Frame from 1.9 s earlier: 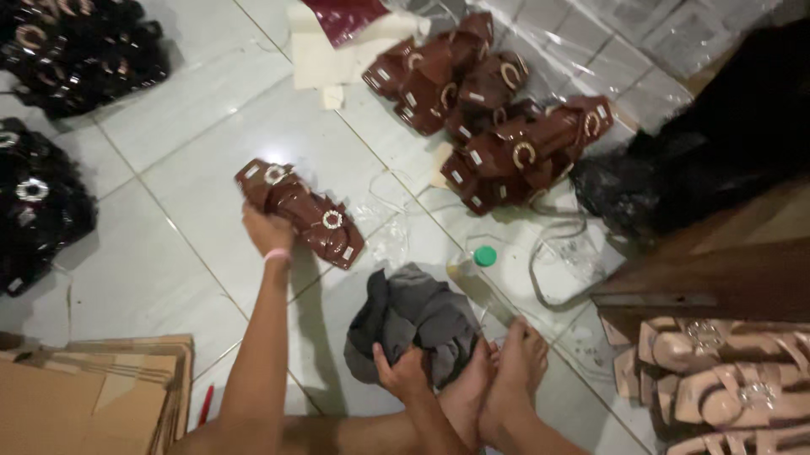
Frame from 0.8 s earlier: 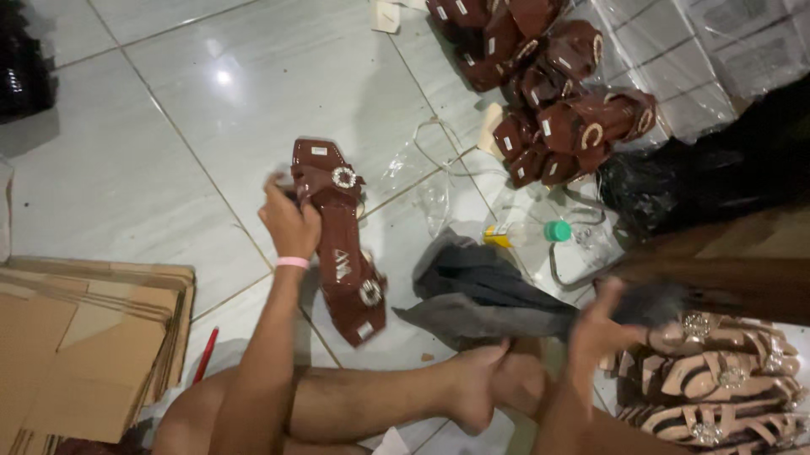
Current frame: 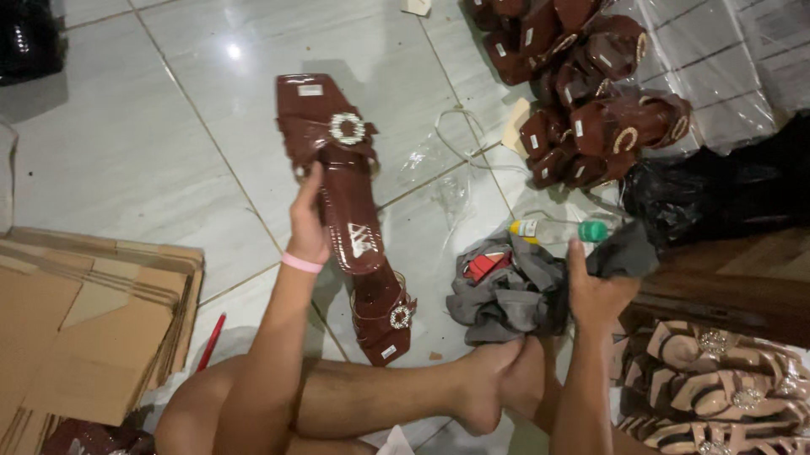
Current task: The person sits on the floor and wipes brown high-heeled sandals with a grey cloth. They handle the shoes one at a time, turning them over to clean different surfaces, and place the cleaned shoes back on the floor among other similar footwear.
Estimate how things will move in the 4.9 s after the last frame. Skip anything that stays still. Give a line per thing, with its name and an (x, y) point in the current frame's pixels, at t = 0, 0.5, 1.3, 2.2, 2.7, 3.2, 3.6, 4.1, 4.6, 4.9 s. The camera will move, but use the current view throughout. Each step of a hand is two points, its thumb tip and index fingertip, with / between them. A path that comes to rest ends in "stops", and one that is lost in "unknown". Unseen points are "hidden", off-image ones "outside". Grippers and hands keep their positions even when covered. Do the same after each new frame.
brown sandal with rhinestone buckle: (334, 173) (366, 178) (392, 213) (397, 263) (379, 260) (379, 261) (375, 264) stops
grey cloth: (525, 288) (518, 284) (535, 286) (510, 283) (512, 288) (506, 287) (512, 277) stops
clear bottle with green cap and yellow label: (558, 231) (559, 230) (630, 249) (568, 210) stops
left hand: (311, 165)/(350, 164) (310, 173)/(389, 171) (346, 226)/(422, 216) (428, 286)/(412, 219) (395, 290)/(425, 255) (385, 281)/(409, 266) (387, 286)/(406, 265) (390, 293)/(405, 266) stops
right hand: (574, 244)/(614, 237) (583, 229)/(593, 242) (678, 261)/(665, 273) (507, 292)/(519, 299) (448, 303)/(457, 307) (444, 320)/(448, 314) (452, 304)/(452, 300) (449, 308)/(449, 298) (451, 309)/(450, 299) (451, 301)/(450, 293)

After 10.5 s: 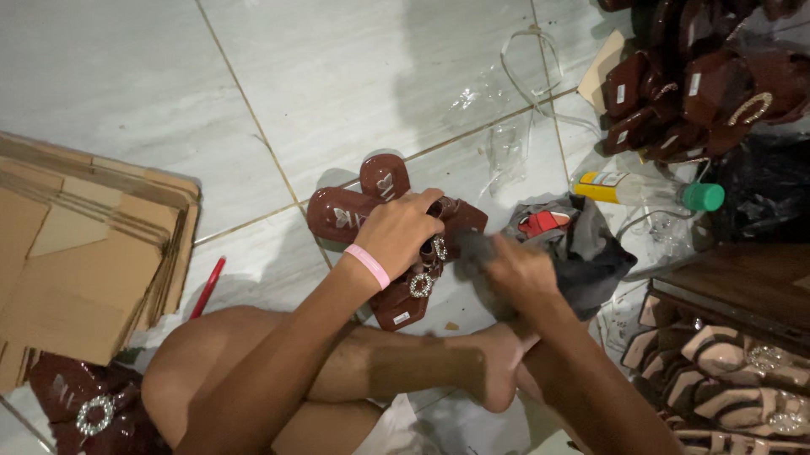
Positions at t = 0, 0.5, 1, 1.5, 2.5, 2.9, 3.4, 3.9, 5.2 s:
grey cloth: (561, 253) (557, 254) (549, 261) (551, 261) (554, 265) (546, 272) (539, 280) (569, 312) (572, 256)
left hand: (416, 245)/(437, 232) (416, 256)/(438, 232) (417, 245)/(437, 233) (416, 250)/(437, 233) (472, 274)/(473, 272) (502, 285)/(505, 273) (513, 268)/(497, 249) (555, 341)/(541, 340) (423, 250)/(466, 230)
right hand: (486, 269)/(485, 264) (484, 274)/(481, 263) (473, 283)/(468, 267) (470, 276)/(471, 267) (497, 300)/(500, 290) (513, 325)/(523, 308) (520, 366)/(521, 353) (580, 406)/(576, 380) (647, 183)/(695, 192)

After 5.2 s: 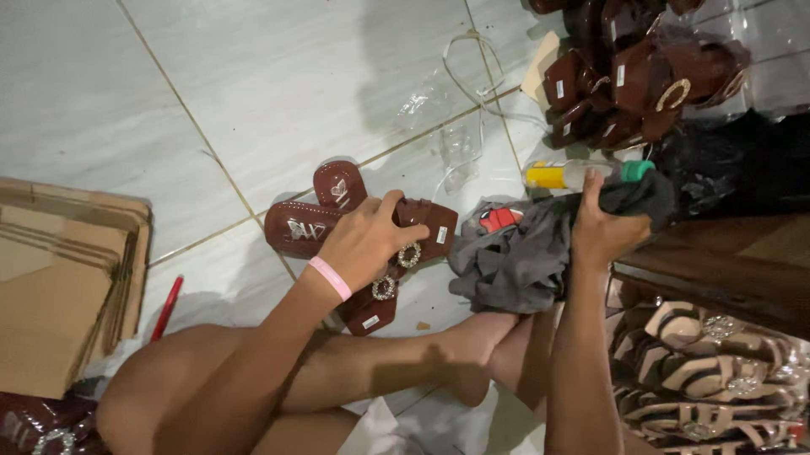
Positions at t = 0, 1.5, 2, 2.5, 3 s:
grey cloth: (532, 246) (520, 235) (515, 256) (508, 253) (506, 259)
clear bottle with green cap and yellow label: (589, 174) (565, 146) (559, 142) stops
left hand: (384, 252)/(423, 229) (395, 275)/(412, 230) (392, 275)/(406, 234) (389, 272)/(394, 241) (390, 271)/(394, 241)
right hand: (591, 171)/(634, 175) (565, 143)/(605, 151) (457, 284)/(459, 275) (439, 284)/(438, 272) (436, 289)/(432, 277)

